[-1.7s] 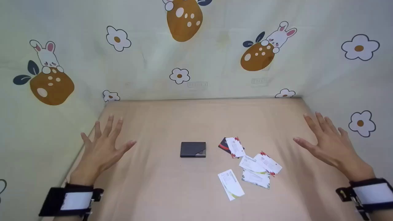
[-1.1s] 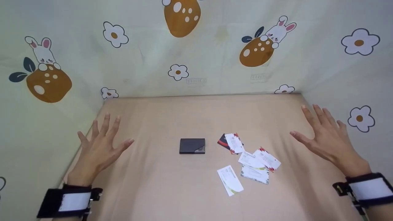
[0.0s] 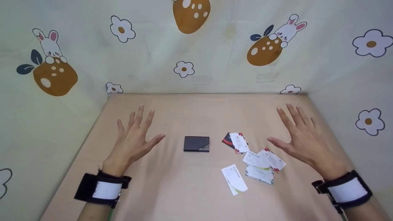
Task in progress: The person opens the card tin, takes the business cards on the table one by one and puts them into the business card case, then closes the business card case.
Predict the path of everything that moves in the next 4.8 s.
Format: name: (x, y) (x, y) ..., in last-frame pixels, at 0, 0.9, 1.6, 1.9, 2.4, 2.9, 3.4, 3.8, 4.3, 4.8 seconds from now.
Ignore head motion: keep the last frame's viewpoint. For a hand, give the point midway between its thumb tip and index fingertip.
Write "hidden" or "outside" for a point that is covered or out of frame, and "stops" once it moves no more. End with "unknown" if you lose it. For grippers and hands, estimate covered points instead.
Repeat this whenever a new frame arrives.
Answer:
left hand: (156, 125) (173, 129) (184, 135) (188, 137) (191, 141) (191, 145) (189, 147) (187, 147) (186, 146) (184, 145)
right hand: (272, 126) (248, 129) (232, 134) (226, 134) (212, 139) (203, 145) (198, 147) (196, 148) (193, 148) (193, 149)

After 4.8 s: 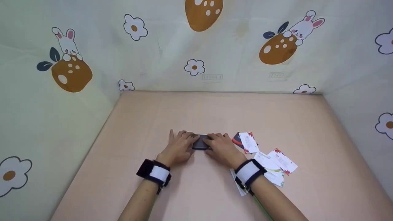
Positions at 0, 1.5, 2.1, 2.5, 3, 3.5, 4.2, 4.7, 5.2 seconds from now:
left hand: (193, 143) (193, 144) (193, 143) (193, 141) (193, 138) (192, 135) (194, 138) stops
right hand: (202, 147) (204, 144) (203, 145) (204, 142) (205, 136) (207, 128) (211, 130) (212, 133) (212, 136)

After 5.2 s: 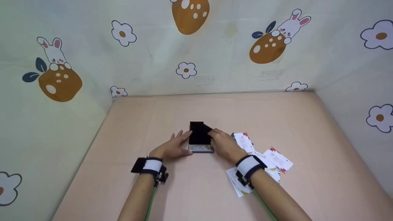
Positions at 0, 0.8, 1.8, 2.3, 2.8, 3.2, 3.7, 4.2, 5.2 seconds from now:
right hand: (207, 138) (209, 140) (213, 140) (216, 141) (222, 142) (227, 143) (235, 144) (239, 145) (243, 147)

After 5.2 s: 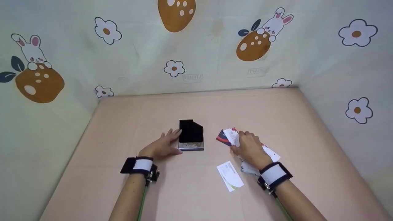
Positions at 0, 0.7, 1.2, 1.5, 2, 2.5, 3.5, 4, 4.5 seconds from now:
white business card with red flowers: (233, 137) (233, 137) (232, 137) (232, 135) (228, 132) (220, 133) (210, 132) (199, 129) (192, 130)
right hand: (233, 143) (235, 144) (235, 146) (236, 142) (232, 137) (225, 137) (214, 135) (204, 133) (199, 132)

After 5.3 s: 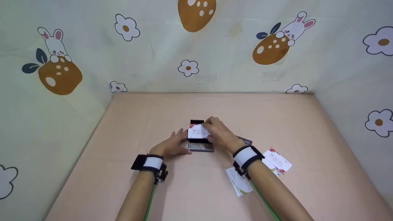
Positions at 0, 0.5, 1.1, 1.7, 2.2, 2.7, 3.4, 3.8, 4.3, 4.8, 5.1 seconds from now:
white business card with red flowers: (200, 131) (201, 131) (201, 134) (201, 135) (200, 137) (200, 139) stops
right hand: (202, 132) (203, 135) (203, 137) (202, 140) (203, 143) (204, 147) (204, 149) (205, 149) (205, 147) (212, 147) (220, 147)

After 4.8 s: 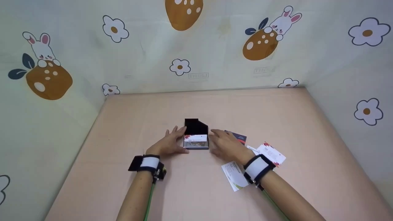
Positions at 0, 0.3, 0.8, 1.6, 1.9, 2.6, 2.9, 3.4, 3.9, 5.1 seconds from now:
dark business card with red stripe: (237, 138) (237, 138) (237, 138) (234, 139) (234, 139) (233, 139) (232, 139) (231, 140) (229, 139) (219, 133)
right hand: (207, 144) (215, 144) (223, 143) (232, 142) (234, 142) (236, 141) (236, 142) (235, 142) (234, 142) (224, 136)

